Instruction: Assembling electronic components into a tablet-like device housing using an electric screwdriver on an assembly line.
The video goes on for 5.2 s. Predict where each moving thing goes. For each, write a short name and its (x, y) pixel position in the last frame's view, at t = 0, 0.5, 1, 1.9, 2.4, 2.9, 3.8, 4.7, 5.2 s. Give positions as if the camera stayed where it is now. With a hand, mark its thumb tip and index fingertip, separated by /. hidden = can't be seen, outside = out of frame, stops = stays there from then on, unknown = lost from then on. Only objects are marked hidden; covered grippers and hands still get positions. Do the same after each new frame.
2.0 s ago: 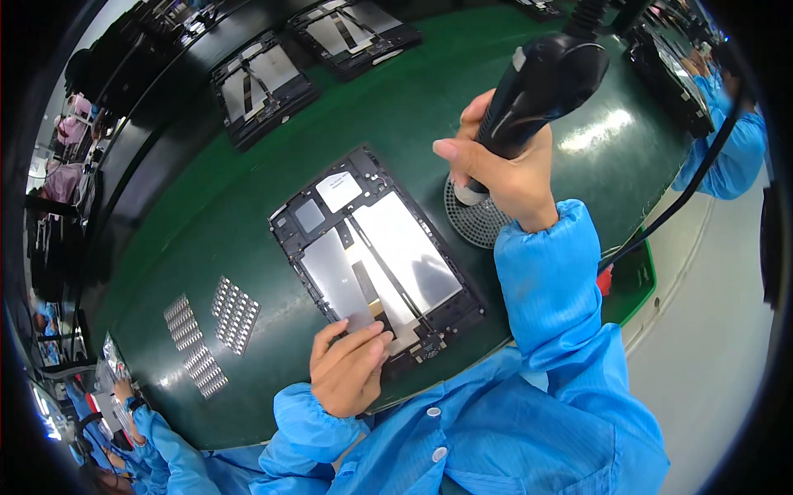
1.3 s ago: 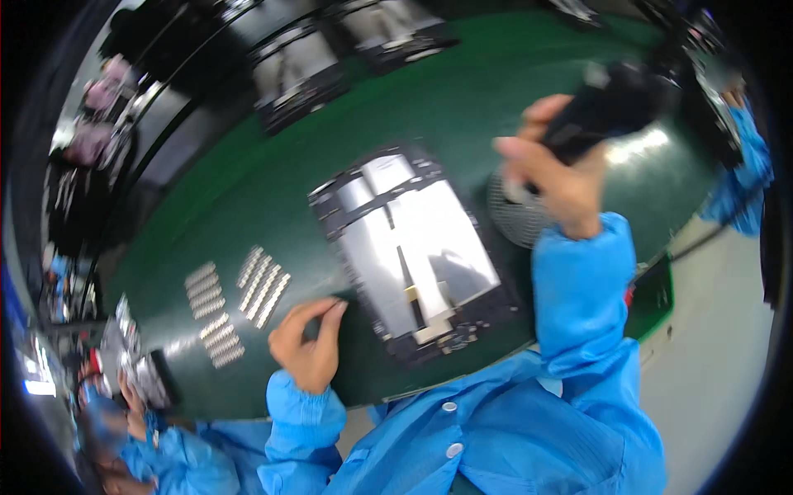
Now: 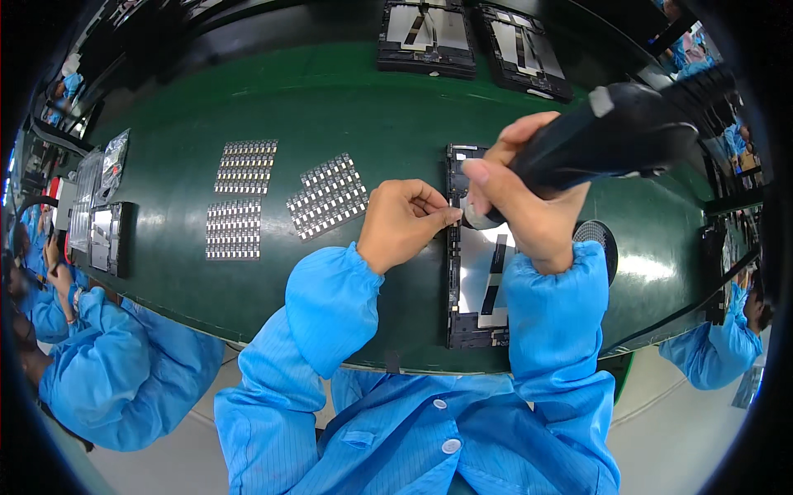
black electric screwdriver: (585, 146) (562, 131) (568, 163) (680, 230) (675, 222) (665, 215) (570, 122) (631, 145) (681, 228)
notched sheet of small metal clips: (327, 197) (327, 197) (327, 197) (363, 218) (364, 228) (356, 234) (361, 221) (324, 215) (314, 199)
left hand: (454, 214)/(444, 211) (451, 215)/(443, 213) (454, 215)/(445, 215) (358, 212)/(345, 187) (335, 215)/(348, 172) (321, 215)/(340, 172) (396, 236)/(397, 229) (370, 204)/(375, 192) (377, 202)/(382, 189)
right hand: (471, 170)/(509, 131) (455, 161)/(480, 131) (442, 189)/(486, 157) (641, 211)/(659, 203) (626, 202)/(641, 195) (612, 198)/(633, 195) (461, 147)/(492, 118) (498, 164)/(545, 132) (635, 205)/(652, 204)

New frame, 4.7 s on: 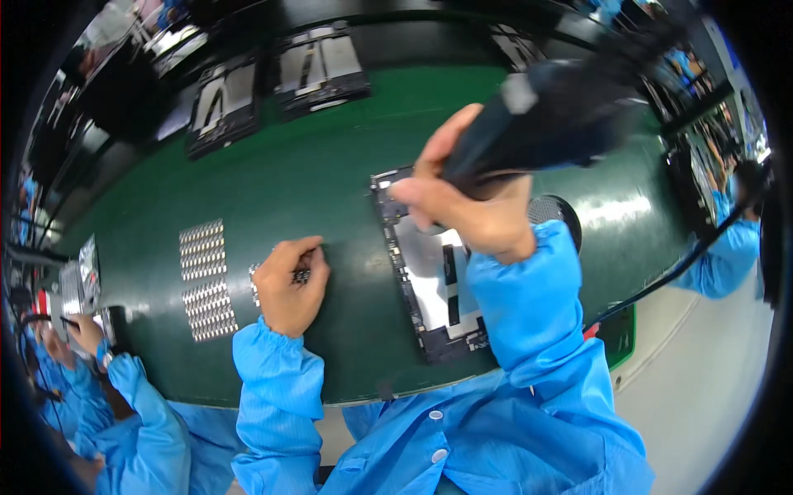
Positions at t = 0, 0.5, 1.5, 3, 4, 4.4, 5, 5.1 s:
black electric screwdriver: (533, 124) (629, 175) (631, 168) (495, 133) (615, 198) (553, 205) (540, 205) (536, 207)
black tablet housing with silver panels: (444, 262) (444, 262) (444, 262) (444, 262) (458, 202) (362, 70) (342, 64) (342, 64)
black tablet housing with silver panels: (320, 68) (320, 68) (320, 68) (320, 68) (320, 68) (320, 68) (226, 101) (223, 104)
left hand: (318, 254)/(319, 243) (325, 250)/(325, 238) (378, 281)/(383, 272) (387, 265)/(399, 250) (469, 302)/(474, 276) (374, 129)/(359, 108) (189, 168)/(196, 129) (191, 167)/(195, 128)
right hand: (402, 194)/(438, 147) (572, 171)/(591, 163) (570, 167)/(587, 160) (398, 186)/(426, 148) (592, 215)/(578, 168) (501, 243)/(503, 191) (495, 239)/(500, 209) (497, 238)/(499, 208)

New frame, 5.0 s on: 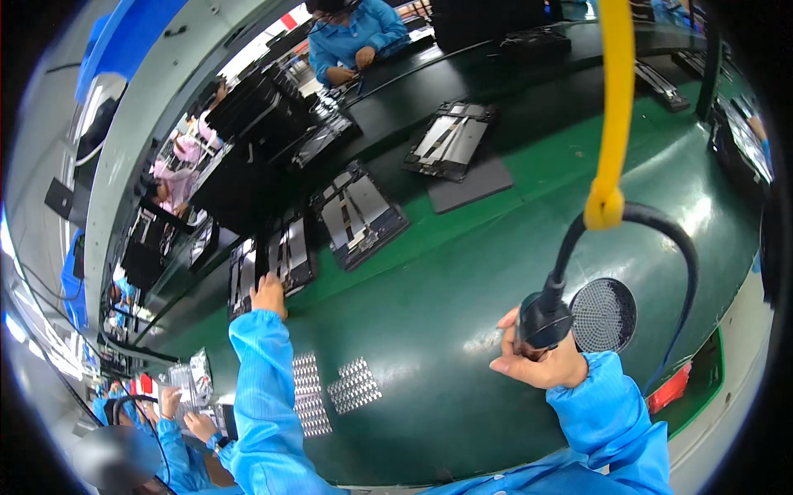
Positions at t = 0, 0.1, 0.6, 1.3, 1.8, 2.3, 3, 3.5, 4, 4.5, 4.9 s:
black electric screwdriver: (543, 322) (539, 324) (540, 320) (687, 259) (685, 253) (674, 241) (677, 262) (542, 272) (506, 256) (476, 262) (474, 265)
black tablet housing with silver panels: (291, 251) (289, 253) (253, 267) (484, 342) (513, 330) (523, 321) (513, 333) stops
left hand: (276, 309)/(274, 276) (277, 307)/(273, 275) (225, 296)/(217, 280) (463, 427)/(465, 406) (522, 420)/(530, 403) (535, 395)/(542, 387) (452, 383)/(451, 375) (461, 324)/(460, 323) (464, 325)/(464, 325) stops
right hand: (494, 369)/(504, 336) (495, 368)/(503, 335) (501, 368)/(511, 324) (633, 274)/(652, 255) (626, 277)/(644, 252) (618, 265)/(635, 245) (634, 269)/(650, 239) (466, 323)/(483, 282) (445, 307)/(458, 277) (421, 310)/(430, 282) (423, 309)/(432, 283)

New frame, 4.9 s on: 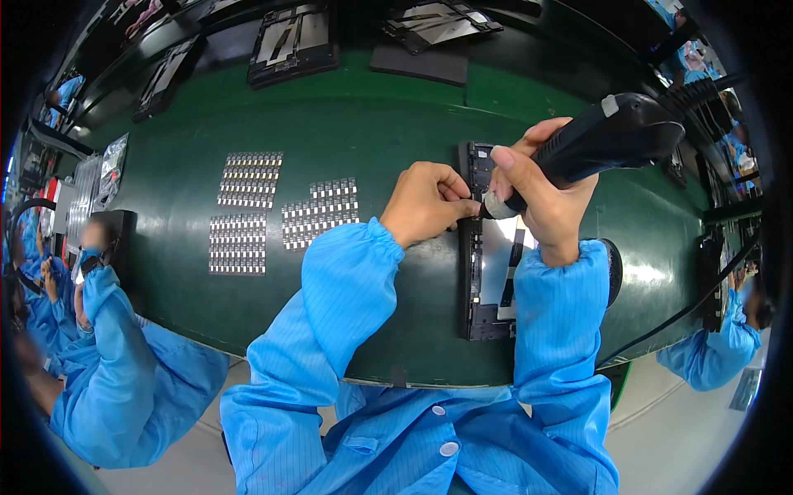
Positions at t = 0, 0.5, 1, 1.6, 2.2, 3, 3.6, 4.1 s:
black electric screwdriver: (589, 146) (571, 154) (696, 232) (678, 267) (677, 260) (588, 120) (578, 128) (636, 164)
black tablet housing with silver panels: (511, 240) (511, 240) (511, 240) (511, 240) (511, 240) (511, 240) (511, 240) (519, 223)
notched sheet of small metal clips: (320, 214) (320, 214) (328, 226) (330, 235) (356, 237) stops
left hand: (474, 208)/(462, 203) (418, 209)/(410, 188) (320, 208)/(315, 194) (316, 215)/(313, 207) (381, 263)/(386, 254) (436, 238)/(438, 227) (428, 249)/(443, 241) (494, 323)/(507, 296)
right hand: (498, 153)/(522, 135) (478, 164)/(506, 141) (630, 213)/(656, 193) (638, 251)/(655, 241) (629, 242)/(647, 234) (500, 136)/(520, 117) (486, 148)/(509, 131) (542, 165)/(577, 138)

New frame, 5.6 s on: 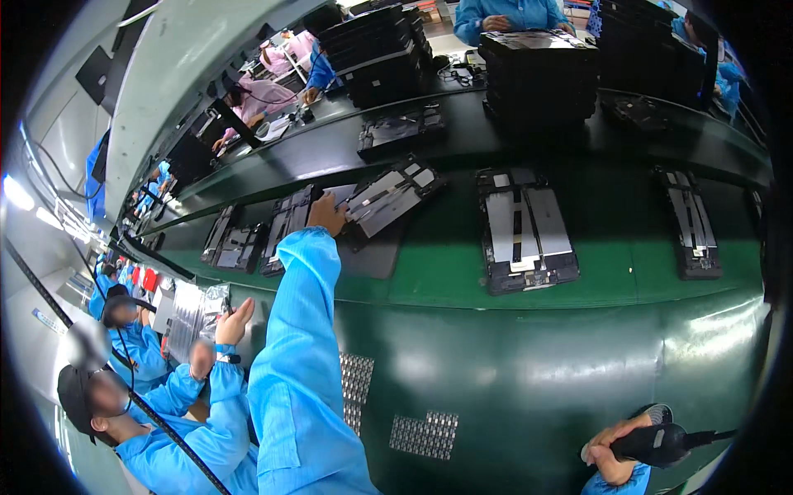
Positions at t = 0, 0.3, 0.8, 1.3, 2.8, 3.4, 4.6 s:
black electric screwdriver: (647, 445) (658, 447) (660, 446) (670, 445) (668, 427) hidden hidden
black tablet housing with silver panels: (390, 196) (390, 205) (389, 210) (392, 200) (536, 289) (617, 434) (604, 454)
dark gray foam pad: (368, 247) (368, 247) (368, 247) (386, 243) (515, 367) (594, 472) (582, 452)
left hand: (346, 205)/(338, 193) (358, 227)/(346, 226) (358, 303)/(370, 246) (355, 272)/(372, 232) (451, 397)/(477, 372) outside outside/(544, 494)
right hand: (595, 447)/(624, 428) (606, 448)/(635, 430) (613, 447)/(640, 429) (622, 450)/(644, 432) (629, 441)/(643, 428) unknown

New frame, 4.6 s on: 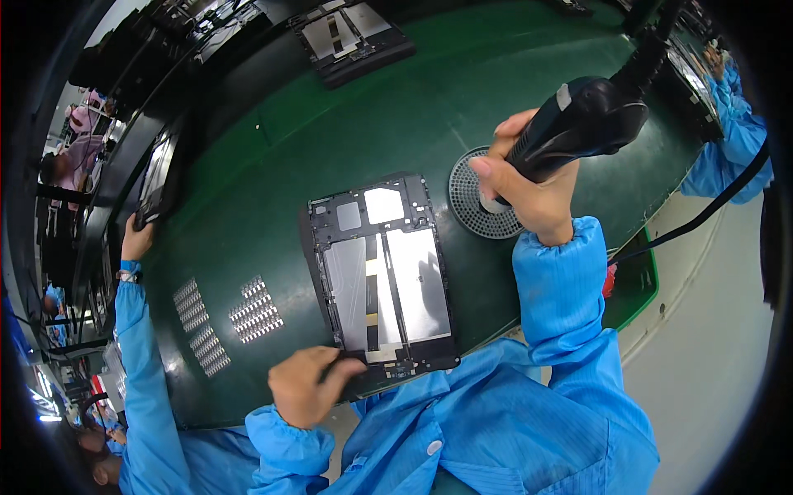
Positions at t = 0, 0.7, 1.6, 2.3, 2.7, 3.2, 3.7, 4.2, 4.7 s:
black electric screwdriver: (564, 136) (550, 126) (293, 208) (296, 196) (271, 213) (271, 211) (289, 241) (390, 193) (574, 131)
dark gray foam pad: (375, 287) (359, 278) stops
notched sheet of small metal clips: (255, 311) (255, 311) (255, 311) (255, 311) (255, 311) (255, 311) (255, 311) (280, 297) (278, 300)
left hand: (343, 360)/(325, 350) (348, 334)/(347, 325) (327, 265)/(326, 262) (328, 266)/(323, 260) (326, 268)/(317, 268) (326, 269)/(319, 271) (327, 264)/(319, 267) (266, 296)/(247, 282) (262, 289)/(255, 288)
right hand: (478, 164)/(499, 129) (460, 167)/(483, 132) (261, 275)/(253, 231) (264, 264)/(258, 223) (249, 283)/(242, 242) (252, 279)/(247, 242) (264, 290)/(259, 256) (316, 251)/(314, 144) (478, 159)/(501, 121)

